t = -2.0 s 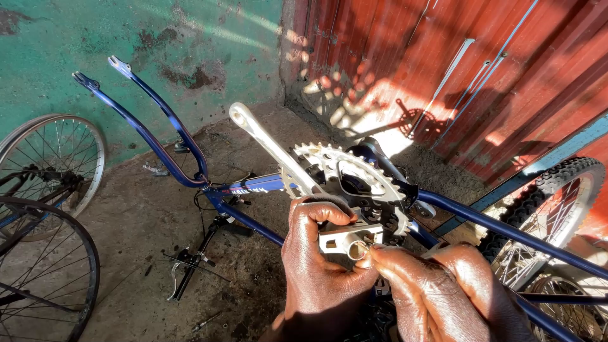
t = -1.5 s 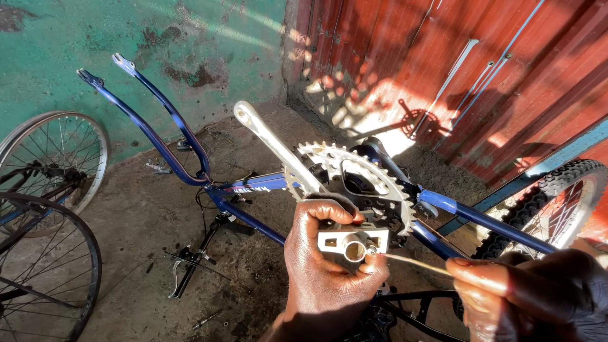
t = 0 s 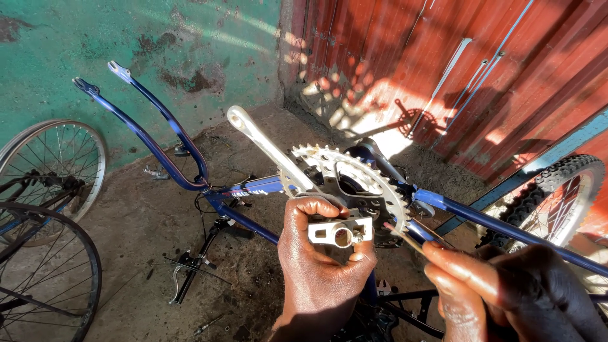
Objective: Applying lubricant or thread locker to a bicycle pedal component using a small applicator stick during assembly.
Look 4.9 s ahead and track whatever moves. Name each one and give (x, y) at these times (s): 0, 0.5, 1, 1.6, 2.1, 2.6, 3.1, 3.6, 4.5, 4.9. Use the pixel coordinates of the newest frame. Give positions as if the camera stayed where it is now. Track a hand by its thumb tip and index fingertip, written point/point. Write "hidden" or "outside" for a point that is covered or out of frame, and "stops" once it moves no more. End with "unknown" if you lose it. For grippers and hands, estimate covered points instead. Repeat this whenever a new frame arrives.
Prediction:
silver metal bicycle pedal: (340, 232) (358, 247) (387, 272) (359, 240) (364, 244) stops
thin applicator stick: (415, 246) (459, 211) (403, 208) (412, 269) (382, 259) (374, 258) (374, 257) (375, 257) stops
left hand: (362, 242)/(332, 213) (375, 258)/(351, 226) (407, 287)/(401, 220) (377, 255)/(363, 210) (393, 262)/(368, 214) (399, 263)/(366, 215) (393, 262)/(366, 214) stops
right hand: (433, 277)/(436, 254) (490, 230)/(490, 220) (420, 231)/(421, 212) (424, 288)/(445, 275) (390, 286)/(393, 278) (385, 274)/(380, 270) (382, 274)/(382, 267) (391, 273)/(386, 268) (395, 273)/(391, 266) (397, 272)/(391, 271)

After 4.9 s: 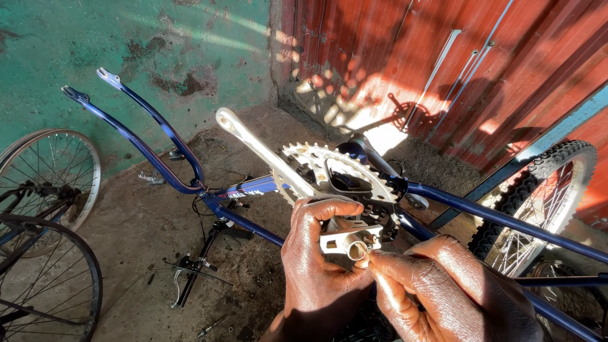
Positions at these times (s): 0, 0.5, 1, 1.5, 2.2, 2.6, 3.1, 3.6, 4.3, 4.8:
silver metal bicycle pedal: (351, 240) (352, 242) (353, 242) (350, 242) (337, 235) (360, 253) (358, 250) (384, 270) (386, 283) (374, 280)
thin applicator stick: (367, 253) (366, 255) (366, 255) (402, 272) (442, 242) (459, 230) (472, 240) (464, 197) (378, 207) (388, 223)
left hand: (383, 260)/(354, 210) (380, 259)/(354, 212) (379, 261)/(355, 213) (371, 258)/(352, 211) (361, 244)/(342, 206) (381, 264)/(368, 225) (389, 267)/(361, 217) (417, 306)/(399, 216) (419, 321)/(404, 219) (405, 311)/(387, 217)
right hand: (385, 266)/(379, 265) (383, 266)/(379, 265) (378, 268)/(376, 266) (411, 282)/(423, 273) (587, 192)/(576, 209) outside/(587, 210) (564, 216)/(552, 200) (471, 226)/(482, 223) (402, 233)/(407, 226) (408, 236)/(412, 221)

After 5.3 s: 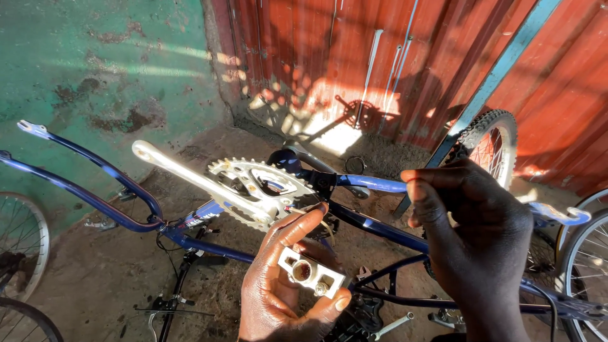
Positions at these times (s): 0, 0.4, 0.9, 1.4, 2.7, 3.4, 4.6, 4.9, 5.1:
silver metal bicycle pedal: (312, 274) (326, 275) (409, 307) outside outside (333, 276) (301, 269) (299, 263) (304, 262)
thin applicator stick: (318, 219) (333, 224) (405, 235) outside hidden (331, 215) (359, 224) (378, 252) (372, 260)
left hand: (343, 296)/(318, 217) (350, 305)/(336, 220) outside/(422, 252) outside outside/(466, 297) (353, 313)/(352, 223) (342, 279)/(311, 256) (336, 270)/(306, 245) (335, 272)/(310, 248)
right hand: (416, 193)/(410, 182) (376, 223)/(371, 210) (461, 304)/(453, 281) outside outside (352, 238)/(353, 230) (380, 240)/(381, 237) (403, 275)/(402, 257) (394, 284)/(390, 268)

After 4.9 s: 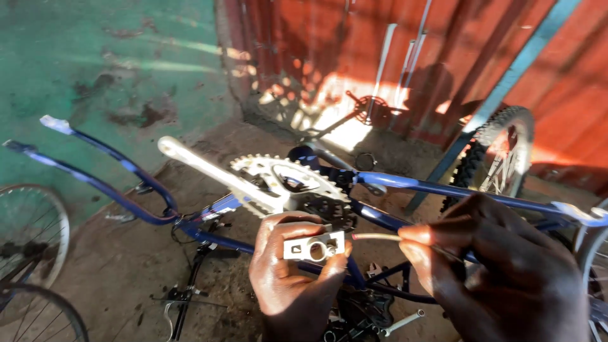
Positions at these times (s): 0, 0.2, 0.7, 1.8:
silver metal bicycle pedal: (314, 247) (320, 246) (323, 246) (334, 252)
thin applicator stick: (389, 237) (384, 244) (408, 182) (367, 175)
left hand: (349, 254)/(322, 230) (348, 256)/(326, 234) (354, 253)/(331, 234) (365, 255)/(340, 239)
right hand: (413, 258)/(412, 242) (404, 267)/(401, 251) (428, 196)/(427, 195) (365, 184)/(368, 176)

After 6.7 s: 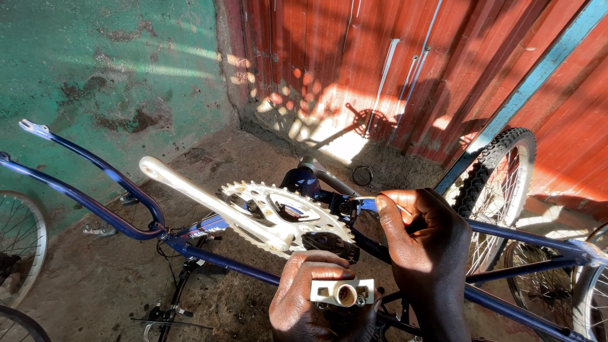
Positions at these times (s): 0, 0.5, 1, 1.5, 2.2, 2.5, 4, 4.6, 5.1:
silver metal bicycle pedal: (342, 293) (354, 300) (354, 301) (357, 301) (358, 302) (358, 302) (358, 301) (365, 302) (406, 310)
thin applicator stick: (376, 199) (380, 197) (374, 204) (373, 208) (373, 209) (373, 210) (367, 219) (377, 202) (376, 204)
left hand: (377, 301)/(352, 280) (373, 312)/(362, 289) (382, 309)/(362, 290) (385, 309)/(365, 292) (386, 308)/(366, 293) (387, 306)/(368, 295) (388, 302)/(368, 291) (391, 305)/(370, 292) (394, 256)/(384, 256)
right hand: (385, 206)/(386, 206) (391, 206)/(391, 207) (380, 214)/(381, 211) (378, 219)/(377, 215) (377, 221)/(376, 216) (377, 221)/(375, 216) (372, 231)/(371, 219) (387, 212)/(385, 208) (386, 214)/(384, 206)

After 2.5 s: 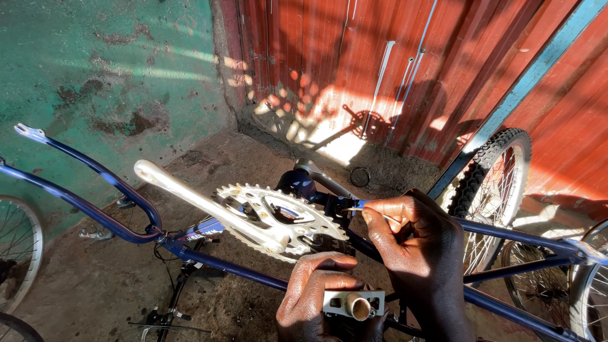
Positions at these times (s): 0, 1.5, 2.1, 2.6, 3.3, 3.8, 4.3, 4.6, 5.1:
silver metal bicycle pedal: (353, 303) (354, 302) (360, 303) (401, 311) (380, 309) (330, 274) (299, 281) (298, 287) (302, 287)
thin applicator stick: (369, 210) (362, 219) (373, 202) (372, 204) (377, 201) (393, 205) (380, 262) (376, 263) (376, 252)
left hand: (382, 307)/(363, 296) (383, 303)/(363, 291) (386, 305)/(366, 292) (389, 257)/(380, 257) (408, 324)/(379, 291) (353, 290)/(332, 266) (329, 289)/(300, 269) (328, 290)/(297, 272) (331, 292)/(302, 274)
right hand: (373, 221)/(370, 216) (367, 232)/(366, 219) (382, 212)/(381, 208) (381, 214)/(379, 206) (390, 207)/(385, 208) (419, 214)/(414, 206) (398, 275)/(393, 269) (393, 276)/(389, 269) (394, 262)/(389, 256)

